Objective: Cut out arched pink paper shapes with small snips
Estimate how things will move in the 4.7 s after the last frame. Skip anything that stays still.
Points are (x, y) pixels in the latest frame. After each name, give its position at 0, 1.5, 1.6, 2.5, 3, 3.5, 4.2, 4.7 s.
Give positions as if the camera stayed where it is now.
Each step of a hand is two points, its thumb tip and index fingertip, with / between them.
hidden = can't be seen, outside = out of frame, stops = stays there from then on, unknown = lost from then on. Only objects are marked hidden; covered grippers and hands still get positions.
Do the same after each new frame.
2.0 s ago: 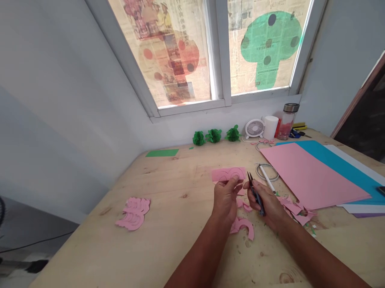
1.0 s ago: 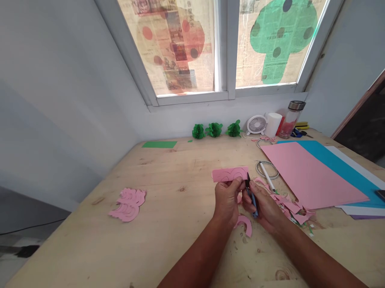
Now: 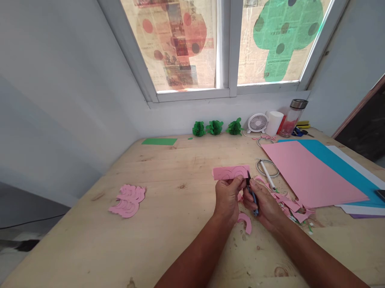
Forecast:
right hand: (250, 180)/(250, 195) (249, 181)/(244, 191) stops

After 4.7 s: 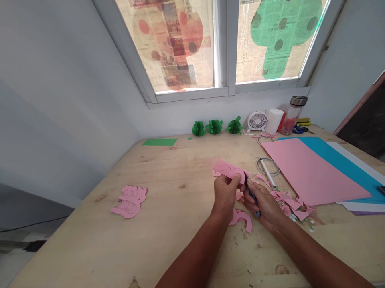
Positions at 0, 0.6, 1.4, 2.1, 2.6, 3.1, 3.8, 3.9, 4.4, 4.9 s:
pink paper strip with drawn arches: (229, 170) (229, 169) (229, 170) (231, 168) (231, 169) (233, 169) (234, 170) (233, 170) (236, 169) (238, 169)

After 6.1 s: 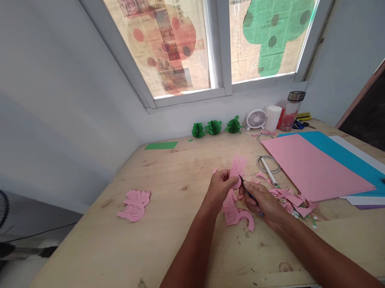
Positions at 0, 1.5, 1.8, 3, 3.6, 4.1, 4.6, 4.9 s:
small dark snips with blue handles: (249, 194) (248, 196) (248, 195) (260, 187) (262, 183) (261, 182) (258, 196) (259, 195)
pink paper strip with drawn arches: (237, 170) (238, 172) (238, 173) (245, 175) (245, 182) (248, 182) (242, 174) (242, 174)
left hand: (241, 177)/(238, 186) (239, 178)/(233, 186) (238, 178)/(232, 185) (249, 180)/(245, 186) (245, 177)/(241, 183) (247, 179)/(245, 185) (242, 173)/(240, 178) (241, 173)/(240, 177)
right hand: (244, 182)/(242, 195) (242, 183)/(241, 197) (242, 183)/(241, 197) (251, 176)/(258, 191) (250, 177)/(258, 185) (249, 177)/(250, 182) (251, 178)/(249, 191) (254, 179)/(253, 194)

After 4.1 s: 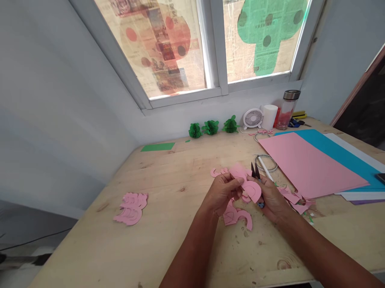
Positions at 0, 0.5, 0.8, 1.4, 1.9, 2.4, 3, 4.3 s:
small dark snips with blue handles: (258, 181) (256, 195) (256, 194) (256, 197) (255, 196) (254, 192) (253, 194) (255, 198)
pink paper strip with drawn arches: (245, 182) (239, 174) (239, 174) (241, 175) (243, 175) (241, 173) (240, 173) (246, 178)
left hand: (245, 179)/(242, 184) (239, 172)/(237, 177) (238, 172)/(237, 177) (241, 174)/(240, 179) (242, 175)/(243, 175) (239, 173)/(240, 170) (239, 173)/(239, 172) (244, 179)/(246, 178)
right hand: (247, 177)/(247, 182) (248, 177)/(247, 191) (251, 178)/(250, 194) (248, 179)/(248, 194) (246, 179)/(251, 193) (248, 176)/(251, 190) (246, 179)/(247, 194) (249, 180)/(254, 200)

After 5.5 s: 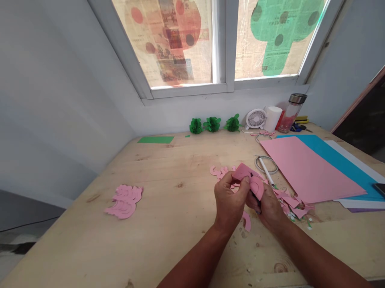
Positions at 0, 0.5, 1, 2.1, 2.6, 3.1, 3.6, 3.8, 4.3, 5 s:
left hand: (248, 179)/(250, 180) (248, 178)/(249, 181) (248, 179)/(250, 180) (248, 179)/(249, 180) (248, 178)/(249, 180) (248, 178)/(250, 179) (249, 178)/(249, 180) (248, 178)/(248, 180) (247, 177)/(245, 182) (245, 173)/(241, 184)

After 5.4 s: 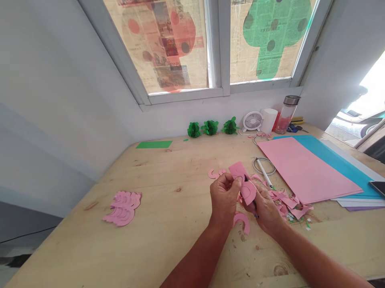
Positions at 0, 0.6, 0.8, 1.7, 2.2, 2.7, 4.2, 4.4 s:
small dark snips with blue handles: (253, 203) (253, 203) (253, 203) (246, 181) (245, 181) (246, 180) (251, 203) (251, 203)

